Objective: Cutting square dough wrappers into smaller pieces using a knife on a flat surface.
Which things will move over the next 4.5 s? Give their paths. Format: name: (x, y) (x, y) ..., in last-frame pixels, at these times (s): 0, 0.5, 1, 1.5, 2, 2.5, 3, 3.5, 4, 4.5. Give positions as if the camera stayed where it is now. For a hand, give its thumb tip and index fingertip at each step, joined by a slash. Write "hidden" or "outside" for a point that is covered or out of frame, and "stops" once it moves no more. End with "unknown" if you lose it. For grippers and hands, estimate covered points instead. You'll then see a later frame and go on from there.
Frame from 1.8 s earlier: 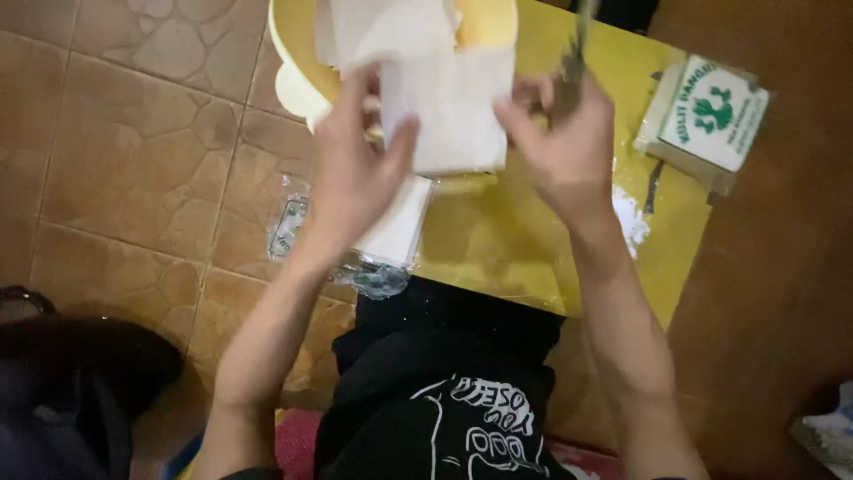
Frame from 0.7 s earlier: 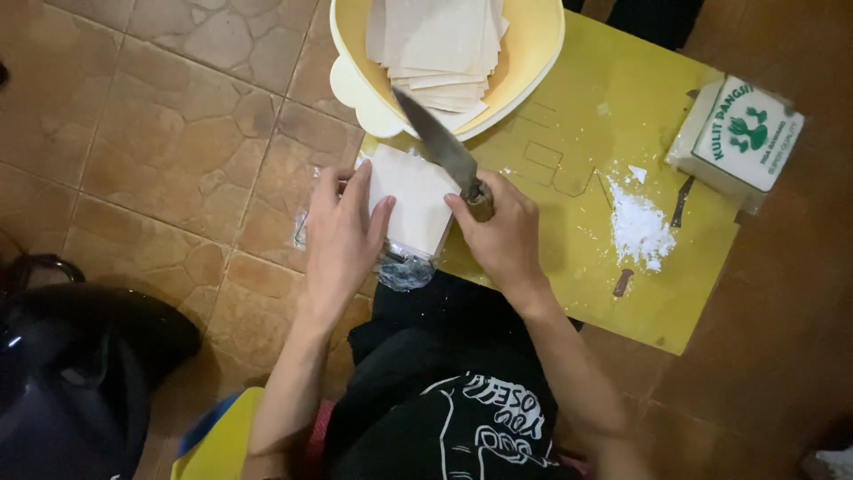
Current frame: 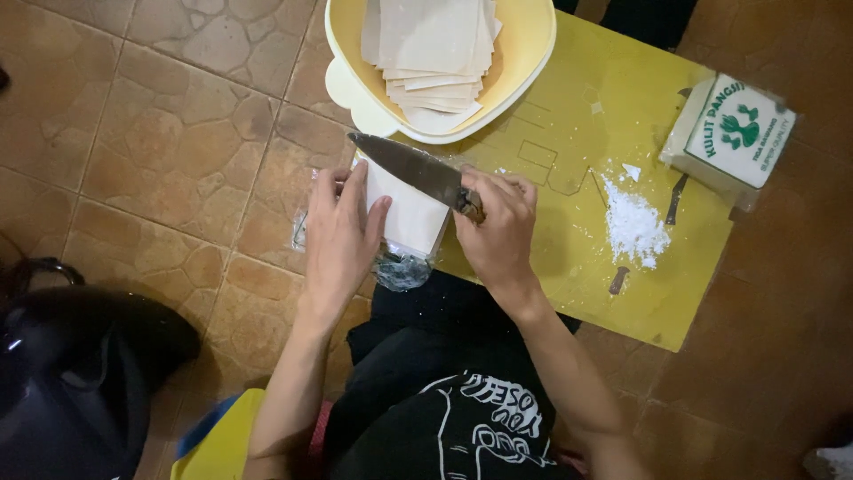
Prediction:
kitchen knife with wooden handle: (424, 175) (620, 124) (611, 109) (783, 174) (747, 171) (657, 216) (636, 248) (544, 267) (551, 262) (557, 264)
square dough wrapper: (405, 207) (449, 210) (492, 203) (606, 243) (606, 229) (530, 232) (526, 228) (546, 239) stops
square dough wrapper: hidden hidden (446, 213) (487, 200) (396, 192) stops
left hand: (384, 197)/(364, 163) (390, 199)/(355, 141) (463, 231)/(449, 177) (476, 188)/(468, 190) (366, 201)/(346, 173) (502, 258)/(516, 244) (525, 279)/(533, 247) (530, 303)/(536, 269) stops
right hand: (454, 193)/(456, 186) (485, 209)/(536, 229) (508, 183)/(565, 178) (639, 231)/(700, 238) (615, 231)/(665, 244) (615, 266)/(627, 283) (623, 295)/(622, 303) (552, 312)/(570, 282) (557, 311)/(553, 276) (558, 312)/(556, 278)

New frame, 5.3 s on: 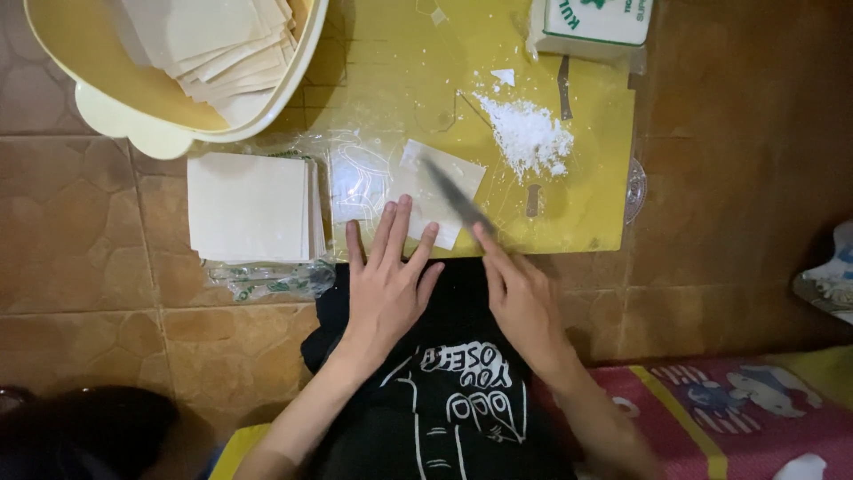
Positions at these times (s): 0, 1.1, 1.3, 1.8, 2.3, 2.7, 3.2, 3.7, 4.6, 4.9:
kitchen knife with wooden handle: (465, 209) (485, 202) (504, 188) (454, 207) (458, 200) (459, 197) (459, 191) (495, 174) (462, 202) (462, 196)
right hand: (486, 262)/(472, 227) (504, 258)/(491, 222) (520, 247)/(511, 210) (478, 258)/(462, 228) (483, 247)/(465, 214) (482, 249)/(466, 216) (483, 245)/(468, 212) (514, 232)/(502, 195) (485, 255)/(471, 224) (486, 250)/(473, 218)

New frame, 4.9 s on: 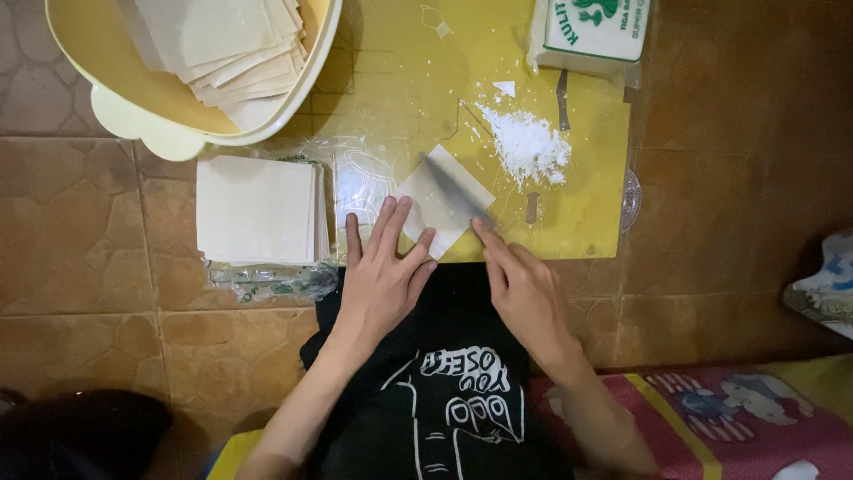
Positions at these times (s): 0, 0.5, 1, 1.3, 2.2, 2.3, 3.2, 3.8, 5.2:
kitchen knife with wooden handle: (464, 203) (486, 182) (480, 200) (438, 234) (457, 220) (471, 206) (505, 195) (463, 208) (473, 195)
square dough wrapper: (441, 199) (440, 200) (429, 195) (429, 197) (428, 195) (427, 196) (424, 197) (429, 202) (432, 200)
left hand: (436, 261)/(432, 235) (436, 262)/(431, 234) (425, 252)/(417, 222) (437, 284)/(431, 242) (430, 275)/(431, 238) (430, 275)/(431, 239) (438, 256)/(433, 221) (448, 265)/(432, 226) (444, 265)/(434, 228)
right hand: (487, 255)/(474, 224) (507, 237)/(495, 203) (509, 257)/(496, 224) (465, 284)/(449, 253) (480, 272)/(466, 237) (491, 261)/(482, 228) (529, 251)/(519, 214) (482, 260)/(469, 223) (493, 247)/(479, 214)

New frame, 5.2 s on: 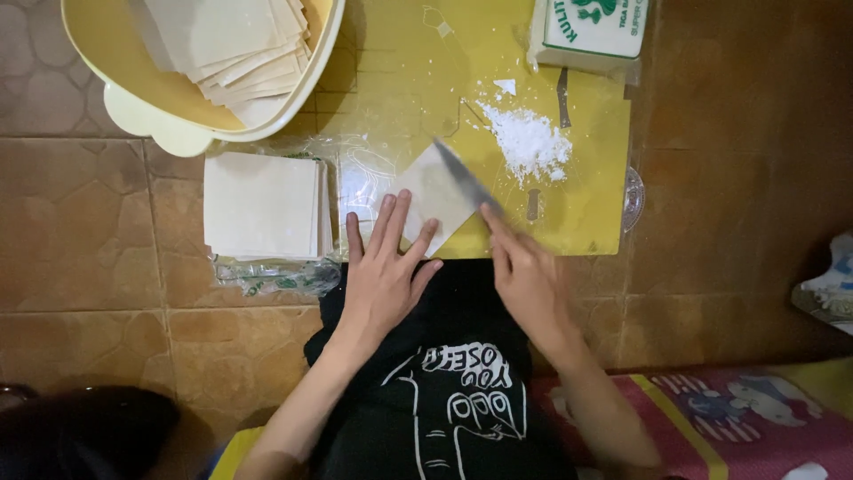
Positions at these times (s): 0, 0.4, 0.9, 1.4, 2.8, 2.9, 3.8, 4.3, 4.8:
kitchen knife with wooden handle: (473, 191) (472, 199) (471, 192) (479, 187) (481, 181) (488, 178) (483, 204) (487, 205) (512, 177)
square dough wrapper: (433, 196) (432, 185) (434, 184) (431, 183) (432, 183) (432, 182) (427, 188) (428, 189) (434, 219)
left hand: (444, 260)/(435, 224) (459, 247)/(441, 199) (446, 259)/(436, 226) (445, 258)/(434, 227) (438, 260)/(437, 227) (438, 260)/(436, 226) (441, 259)/(426, 222) (440, 259)/(428, 222) (431, 257)/(435, 239)
right hand: (493, 242)/(479, 210) (500, 250)/(481, 221) (499, 245)/(482, 214) (502, 241)/(487, 207) (512, 236)/(497, 202) (518, 236)/(502, 202) (505, 260)/(493, 225) (506, 261)/(496, 227) (536, 235)/(525, 200)

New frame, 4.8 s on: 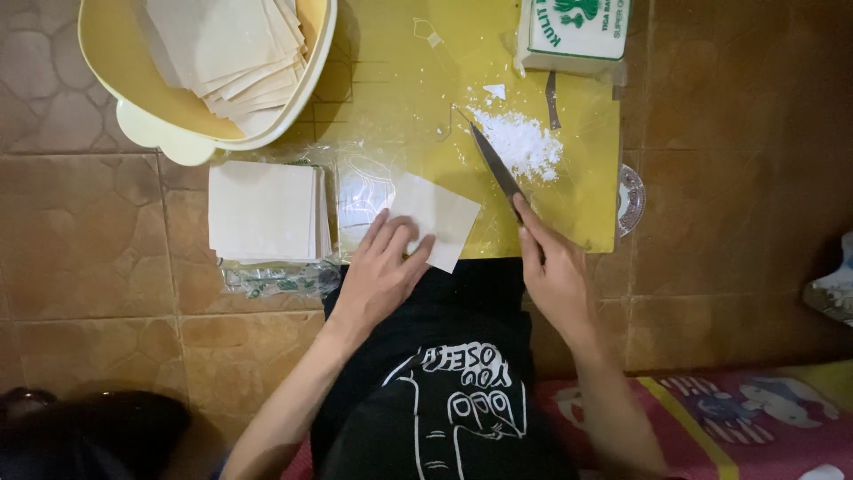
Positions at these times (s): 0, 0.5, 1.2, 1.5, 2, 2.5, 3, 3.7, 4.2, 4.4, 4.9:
kitchen knife with wooden handle: (504, 177) (510, 153) (429, 155) (436, 163) (449, 201) (456, 187) (447, 210) (447, 173) (450, 166) (465, 175) (478, 175)
square dough wrapper: (431, 221) (413, 164) (418, 173) (418, 176) (429, 173) (427, 175) (425, 174) (424, 173) stops
left hand: (428, 259)/(432, 241) (398, 192)/(355, 135) (421, 215)/(418, 192) (422, 219)/(419, 199) (428, 222)/(422, 206) (427, 223)/(421, 207) (431, 237)/(424, 208) (431, 240)/(425, 207) (429, 240)/(424, 207) (431, 240)/(426, 207) (442, 239)/(436, 205)
right hand: (528, 233)/(517, 200) (530, 211)/(523, 168) (461, 199)/(443, 170) (470, 208)/(453, 179) (479, 242)/(464, 216) (485, 231)/(470, 209) (480, 248)/(464, 228) (483, 220)/(464, 194) (481, 213)/(463, 187) (494, 222)/(477, 196) (504, 226)/(491, 198)

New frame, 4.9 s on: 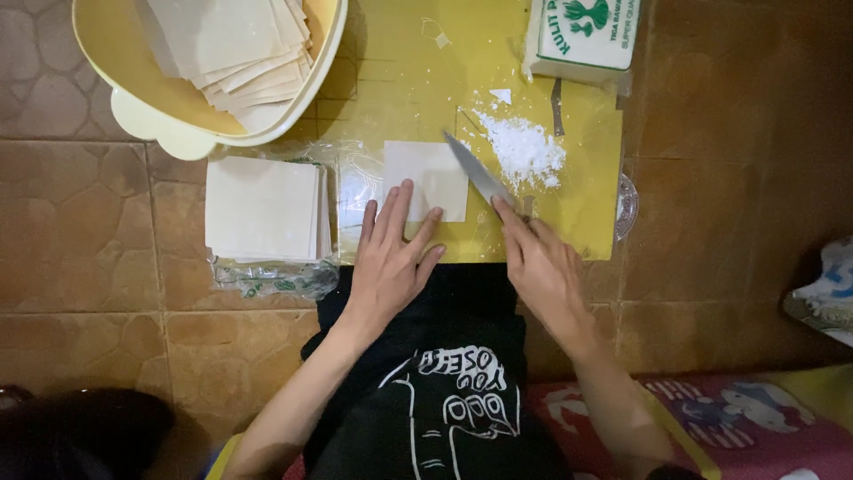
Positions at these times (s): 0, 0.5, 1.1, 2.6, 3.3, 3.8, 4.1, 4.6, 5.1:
kitchen knife with wooden handle: (482, 180) (482, 203) (492, 163) outside (444, 52) (442, 76) (460, 92) (318, 154) (271, 181)
square dough wrapper: (425, 181) (427, 182) (429, 193) outside (221, 1) outside (228, 1) (196, 14) (196, 14)
left hand: (445, 243)/(440, 209) (446, 247)/(441, 212) (437, 225)/(440, 206) (93, 51)/(81, 27) (168, 41)/(193, 9) (220, 12)/outside (209, 28)/outside (230, 239)/(198, 209) (229, 234)/(178, 196)
right hand: (507, 232)/(495, 203) (506, 251)/(492, 220) (490, 206)/(498, 214) outside (434, 126)/(460, 140) (432, 137)/(459, 154) (447, 151)/(472, 165) (327, 198)/(338, 185) (302, 204)/(305, 186)

